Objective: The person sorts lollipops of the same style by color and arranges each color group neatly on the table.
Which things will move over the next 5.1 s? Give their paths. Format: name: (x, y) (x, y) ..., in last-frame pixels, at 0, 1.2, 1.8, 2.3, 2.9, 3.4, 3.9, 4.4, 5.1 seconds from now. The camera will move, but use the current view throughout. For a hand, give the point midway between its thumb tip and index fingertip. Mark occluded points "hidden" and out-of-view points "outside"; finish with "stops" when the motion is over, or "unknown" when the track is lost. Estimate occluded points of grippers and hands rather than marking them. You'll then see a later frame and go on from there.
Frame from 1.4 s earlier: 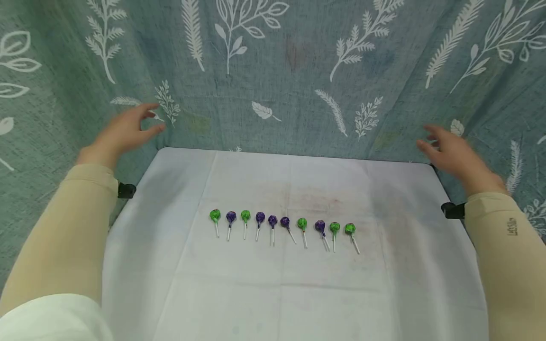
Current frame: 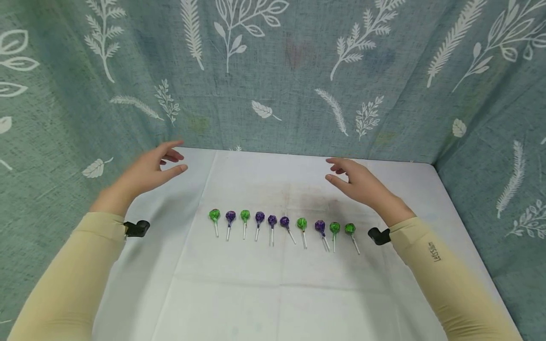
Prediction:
green lollipop: (215, 218) (215, 218) (215, 218) (216, 217) (216, 187) (245, 168) (261, 164) stops
left hand: (175, 155) (199, 200) (206, 212) (206, 216) (209, 183) (237, 164) (254, 159) stops
right hand: (316, 171) (245, 201) (232, 212) (231, 215) (233, 216) (234, 217) (236, 217) (237, 217) (236, 210)

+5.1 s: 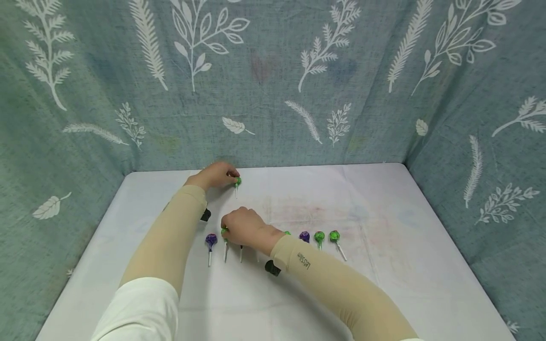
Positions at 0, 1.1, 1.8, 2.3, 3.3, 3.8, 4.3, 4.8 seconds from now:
green lollipop: (225, 235) (248, 191) (252, 183) stops
left hand: (229, 179) (228, 180) (228, 180) (228, 181) (240, 185) (259, 199) (273, 220) (278, 231)
right hand: (214, 231) (236, 187) (242, 181) (240, 182) (254, 189) (283, 197) (301, 216) (312, 231)

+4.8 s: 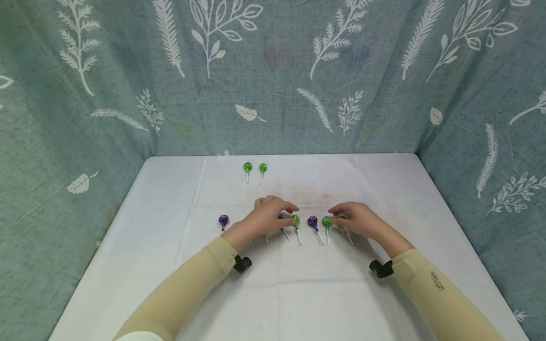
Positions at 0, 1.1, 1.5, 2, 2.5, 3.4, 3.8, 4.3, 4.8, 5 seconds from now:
green lollipop: (296, 224) (295, 217) (289, 196) (284, 180) (281, 171) stops
green lollipop: (327, 224) (326, 224) (327, 224) (328, 224) (328, 224) (327, 224) (329, 222) (331, 206) (324, 189) (321, 184)
left hand: (287, 216) (287, 214) (281, 195) (277, 178) (273, 169) stops
right hand: (320, 217) (316, 221) (317, 221) (318, 220) (317, 221) (317, 221) (320, 218) (321, 202) (314, 186) (310, 181)

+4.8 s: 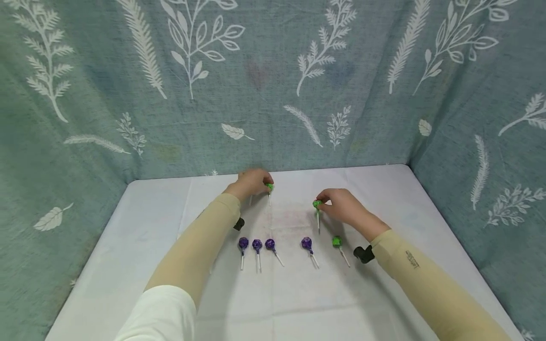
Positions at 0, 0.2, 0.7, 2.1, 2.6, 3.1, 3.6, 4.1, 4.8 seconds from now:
green lollipop: (317, 207) (313, 202) (301, 191) (286, 190) stops
right hand: (306, 204) (302, 198) (289, 188) (275, 186) (283, 188) (297, 203) (312, 219) (322, 236) (324, 240)

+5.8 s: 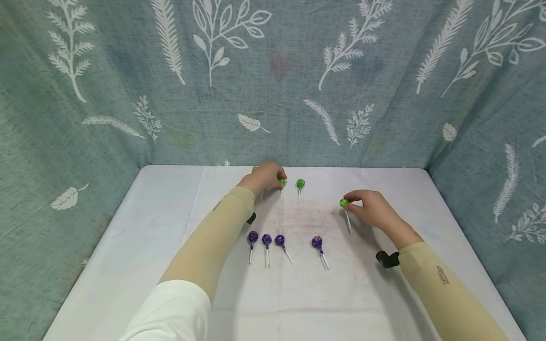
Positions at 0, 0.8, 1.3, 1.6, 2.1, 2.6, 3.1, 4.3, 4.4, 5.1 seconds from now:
green lollipop: (345, 206) (330, 190) (319, 187) (316, 185) stops
purple lollipop: hidden hidden hidden hidden hidden (218, 249) (218, 249) (209, 245) (209, 244) (215, 237)
left hand: (274, 183) (275, 184) (275, 183) (275, 183) (275, 183) (273, 182) (253, 196) (204, 239) (205, 239) (211, 235)
right hand: (332, 202) (318, 189) (308, 184) (305, 183) (307, 181) (306, 185) (272, 201) (232, 239) stops

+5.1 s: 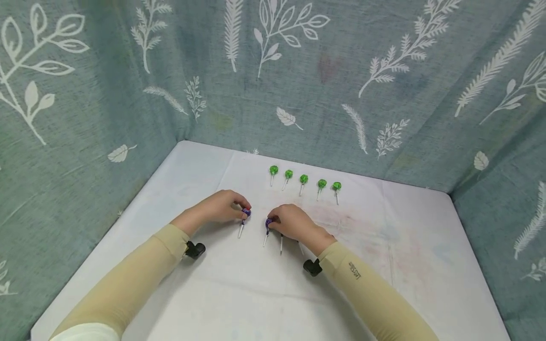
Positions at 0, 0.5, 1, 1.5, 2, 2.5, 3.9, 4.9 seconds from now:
purple lollipop: (245, 215) (260, 200) (267, 192) stops
purple lollipop: (269, 225) (268, 226) (268, 226) (269, 226) (267, 227) (272, 211) (283, 198) (282, 198)
left hand: (239, 213) (253, 197) (260, 189) stops
right hand: (258, 222) (259, 222) (259, 222) (259, 222) (258, 223) (263, 207) (273, 193) (290, 203)

